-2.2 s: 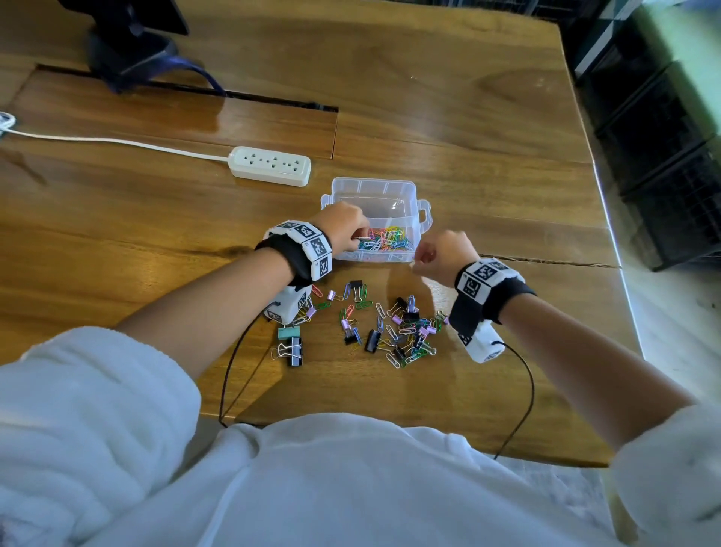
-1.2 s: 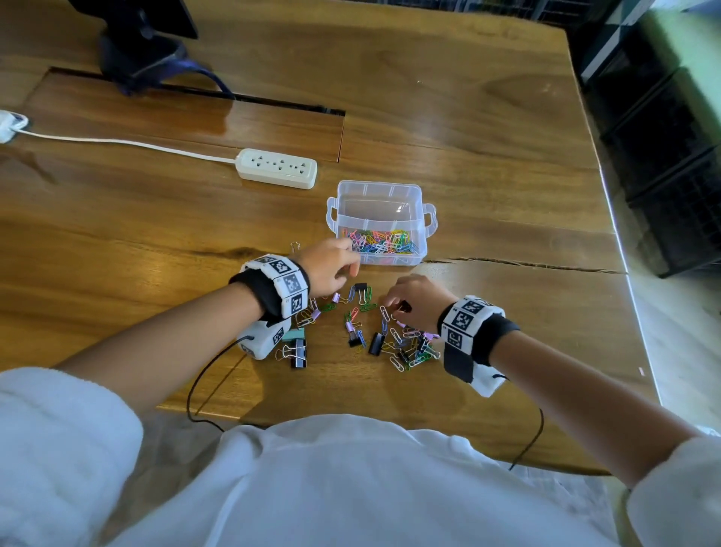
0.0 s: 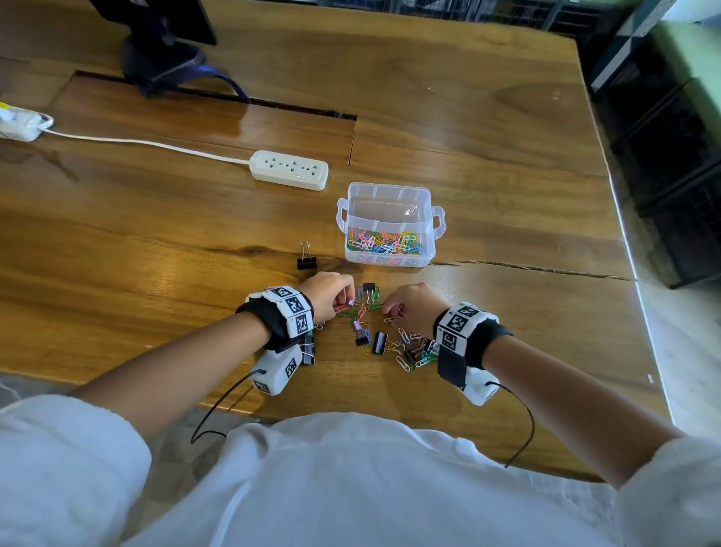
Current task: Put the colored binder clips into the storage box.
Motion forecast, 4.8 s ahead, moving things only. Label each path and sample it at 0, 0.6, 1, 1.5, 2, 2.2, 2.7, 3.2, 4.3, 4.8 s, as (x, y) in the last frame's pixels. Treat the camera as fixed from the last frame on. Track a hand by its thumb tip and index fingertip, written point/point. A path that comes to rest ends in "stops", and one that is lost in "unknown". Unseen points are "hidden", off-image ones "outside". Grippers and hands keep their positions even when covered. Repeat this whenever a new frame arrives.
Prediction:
left hand: (328, 307)/(348, 301) (338, 315)/(340, 313) (328, 311)/(327, 307) (348, 328)/(357, 312) (350, 325)/(354, 316) (351, 325)/(361, 309) (353, 316)/(353, 311) (356, 297)/(359, 293) (373, 232)/(381, 233) (356, 300)/(356, 291)
right hand: (394, 318)/(383, 310) (396, 320)/(392, 321) (402, 319)/(397, 318) (398, 337)/(399, 320) (404, 345)/(402, 331) (406, 340)/(402, 335) (407, 338)/(403, 333) (410, 318)/(408, 321) (410, 254)/(405, 246) (372, 295)/(368, 277)

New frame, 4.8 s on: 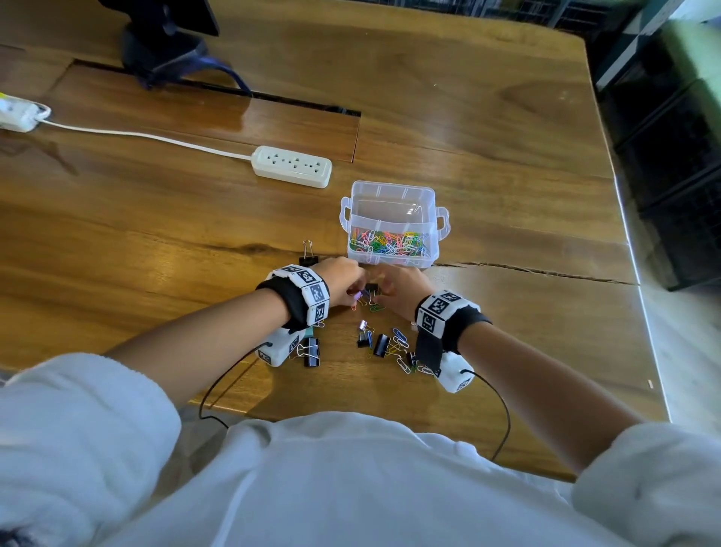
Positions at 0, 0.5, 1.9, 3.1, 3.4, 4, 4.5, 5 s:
small pink binder clip: (357, 297) (345, 279) hidden (337, 277) stops
small black binder clip: (372, 289) (388, 289) hidden hidden hidden (406, 299) stops
blue paper clip: hidden (363, 295) hidden hidden (324, 309) stops
red paper clip: (356, 307) (356, 307) (356, 307) (356, 307) (356, 307) (356, 307) (318, 313) hidden
left hand: (358, 301)/(358, 291) (350, 282)/(343, 277) (359, 304)/(358, 294) (319, 304)/(316, 305) (325, 325)/(327, 305) (300, 322)/(303, 316) (322, 324)/(326, 303) (323, 316)/(323, 303)
right hand: (375, 296)/(371, 277) (388, 287)/(391, 284) (382, 319)/(380, 313) (389, 334)/(377, 323) (395, 332)/(389, 329) (386, 367)/(390, 332) (389, 348)/(390, 336) (391, 341)/(387, 334)

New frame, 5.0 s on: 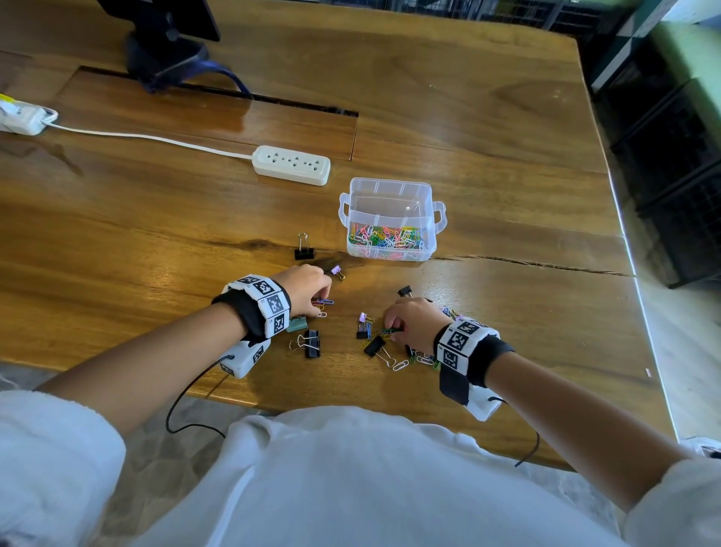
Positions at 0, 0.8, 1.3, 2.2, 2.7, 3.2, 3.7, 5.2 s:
blue paper clip: (326, 301) (334, 302) (340, 307) (340, 307) (340, 307) (340, 307) (340, 306) hidden
left hand: (323, 309)/(323, 296) (325, 307)/(328, 298) (327, 304)/(329, 300) (366, 239)/(372, 239) (375, 222)/(380, 220) (363, 246)/(378, 250) (338, 311)/(350, 298) (364, 335)/(374, 326)
right hand: (390, 333)/(386, 326) (387, 339)/(386, 331) (394, 346)/(389, 335) (408, 316)/(403, 310) (419, 224)/(418, 222) (426, 234)/(415, 227) (428, 313)/(420, 310) (435, 354)/(422, 332)

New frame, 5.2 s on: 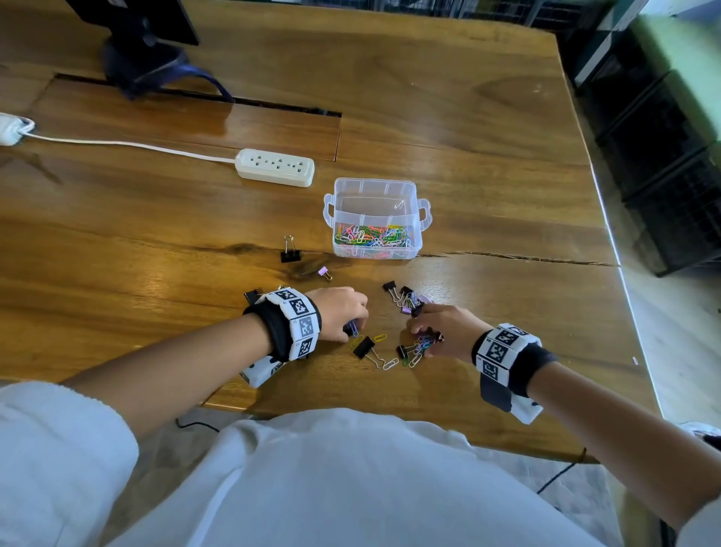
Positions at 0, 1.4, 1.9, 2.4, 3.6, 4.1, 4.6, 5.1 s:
left hand: (353, 336)/(362, 326) (392, 324)/(386, 327) (380, 336)/(379, 330) (373, 324)/(379, 324) (375, 328)/(384, 324) (382, 310)/(383, 305) (358, 231)/(361, 231) (357, 232)/(368, 228)
right hand: (424, 351)/(411, 330) (416, 281)/(412, 283) (398, 226)/(395, 228) (405, 243)/(418, 240) (456, 315)/(457, 303) (429, 313)/(432, 308) (440, 293)/(437, 292) (395, 234)/(396, 226)

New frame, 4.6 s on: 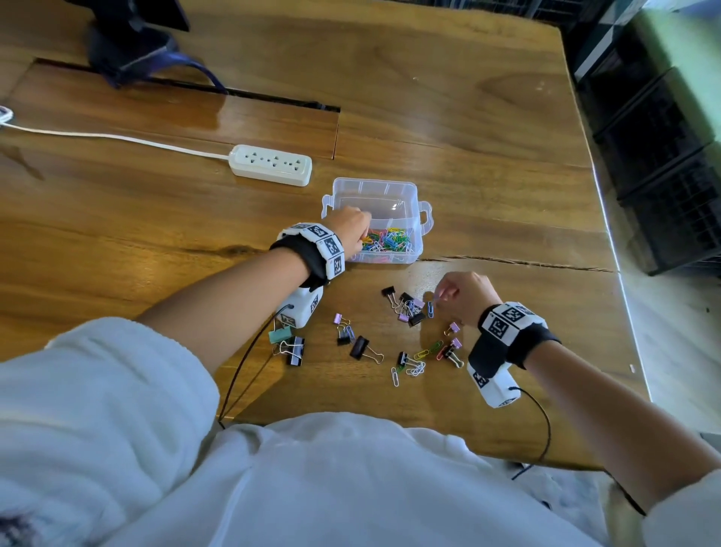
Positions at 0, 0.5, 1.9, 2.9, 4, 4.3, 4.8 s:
small black binder clip: (402, 360) (402, 360) (402, 360) (402, 360) (393, 338) (363, 310) (350, 296)
left hand: (357, 234)/(360, 234) (356, 235)/(367, 231) (409, 295)/(407, 291) (350, 218)/(349, 224) (395, 338)/(397, 328) (358, 307)/(362, 300) (393, 365)/(398, 347)
right hand: (440, 300)/(437, 299) (395, 239)/(396, 231) (430, 320)/(436, 318) (434, 355)/(432, 342) (431, 342)/(431, 338) (420, 270)/(415, 269) (398, 237)/(399, 242)

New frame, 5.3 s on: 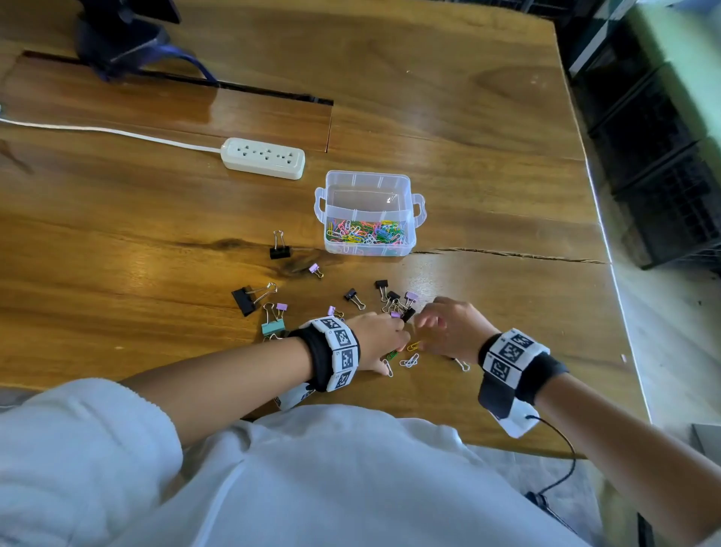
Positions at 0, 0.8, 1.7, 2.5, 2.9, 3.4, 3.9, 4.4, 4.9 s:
bunch of white paper clips: (410, 361) (408, 365) (413, 346) hidden hidden hidden hidden hidden hidden
left hand: (395, 371)/(401, 343) (390, 351)/(396, 346) (354, 294)/(362, 300) (340, 229)/(351, 227) (334, 222)/(362, 218) (328, 318)/(334, 308) (320, 316)/(322, 304) (328, 326)/(327, 304) (328, 337)/(315, 322)
right hand: (418, 344)/(417, 327) (408, 368)/(409, 357) (415, 348)/(412, 347) (396, 224)/(391, 232) (394, 251)/(381, 244) (354, 319)/(351, 320) (343, 335)/(333, 316) (355, 329)/(354, 325) (334, 324)/(332, 326)

